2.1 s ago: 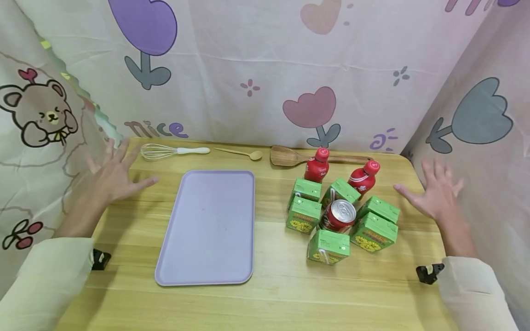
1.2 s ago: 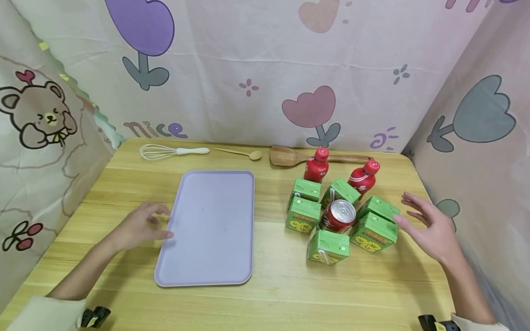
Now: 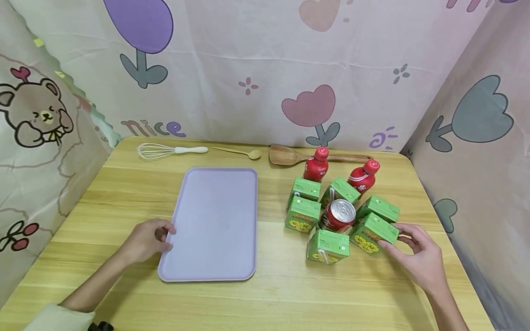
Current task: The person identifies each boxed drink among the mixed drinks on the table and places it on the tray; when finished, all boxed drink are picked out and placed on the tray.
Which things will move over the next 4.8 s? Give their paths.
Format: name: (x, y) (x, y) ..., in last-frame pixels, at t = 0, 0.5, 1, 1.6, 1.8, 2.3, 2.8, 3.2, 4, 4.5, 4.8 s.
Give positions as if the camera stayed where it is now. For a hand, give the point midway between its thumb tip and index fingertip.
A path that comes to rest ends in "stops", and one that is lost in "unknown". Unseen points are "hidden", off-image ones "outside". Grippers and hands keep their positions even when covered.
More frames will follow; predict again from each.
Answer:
lavender plastic tray: (213, 222) (221, 218) (227, 216) stops
green drink carton: (374, 234) (374, 235) (375, 234) (381, 232) (385, 229) (393, 214) (354, 195) (312, 188) (243, 179) (219, 171) (216, 169)
left hand: (164, 244) (173, 238) (179, 235) (180, 238) stops
right hand: (384, 238) (382, 236) (382, 235) (390, 231) (394, 228) (404, 213) (364, 190) (316, 182) (241, 171) (215, 162) (211, 160)

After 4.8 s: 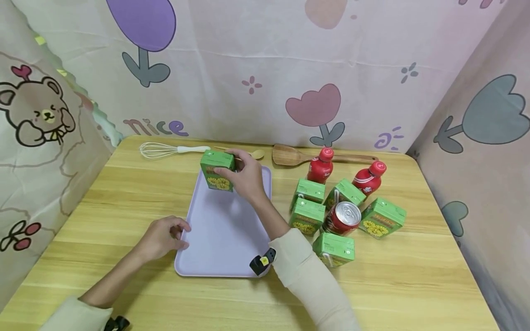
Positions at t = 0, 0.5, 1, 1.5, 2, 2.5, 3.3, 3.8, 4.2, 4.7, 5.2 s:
right hand: (213, 160) (208, 156) (205, 156) (203, 156) (203, 154) (203, 151) (206, 182) (244, 213) (290, 229) (318, 242) (330, 248)

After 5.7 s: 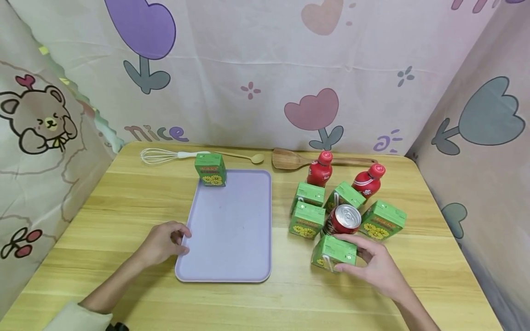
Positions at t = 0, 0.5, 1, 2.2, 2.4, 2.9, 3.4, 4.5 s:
green drink carton: (334, 254) (333, 254) (332, 253) (298, 242) (288, 238) (262, 220) (248, 203) (240, 175)
right hand: (332, 254) (332, 254) (333, 254) (295, 240) (285, 235) (257, 215) (240, 197) (231, 167)

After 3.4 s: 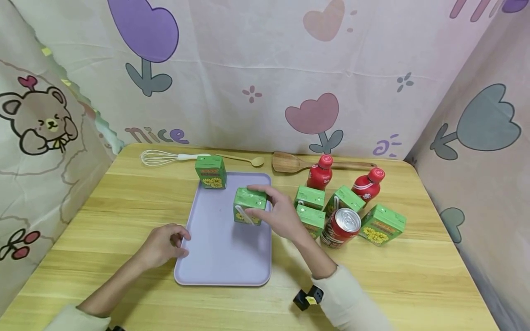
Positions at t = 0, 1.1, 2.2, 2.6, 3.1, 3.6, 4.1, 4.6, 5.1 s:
green drink carton: (249, 206) (241, 177) stops
right hand: (241, 200) (232, 170) (233, 166) (234, 165) (238, 161) (238, 162) (258, 175) (316, 193) (367, 202)

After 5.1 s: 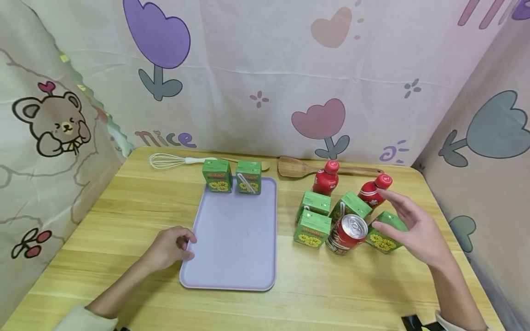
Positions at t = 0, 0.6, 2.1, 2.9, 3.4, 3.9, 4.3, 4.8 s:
green drink carton: (387, 232) (387, 232) (390, 231) (400, 229) (404, 224) (400, 217) (386, 205) (349, 196)
right hand: (374, 208) (387, 222) (390, 225) (402, 221) (407, 216) (401, 207) (387, 196) (346, 186)

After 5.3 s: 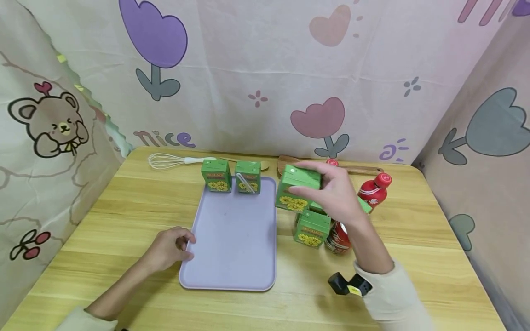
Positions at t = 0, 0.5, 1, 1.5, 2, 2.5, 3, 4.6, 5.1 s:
green drink carton: (297, 189) (261, 191) (231, 191) (216, 195) stops
right hand: (287, 178) (247, 180) (216, 181) (201, 187) (196, 186) (195, 185) (206, 186) (351, 202) (355, 206)

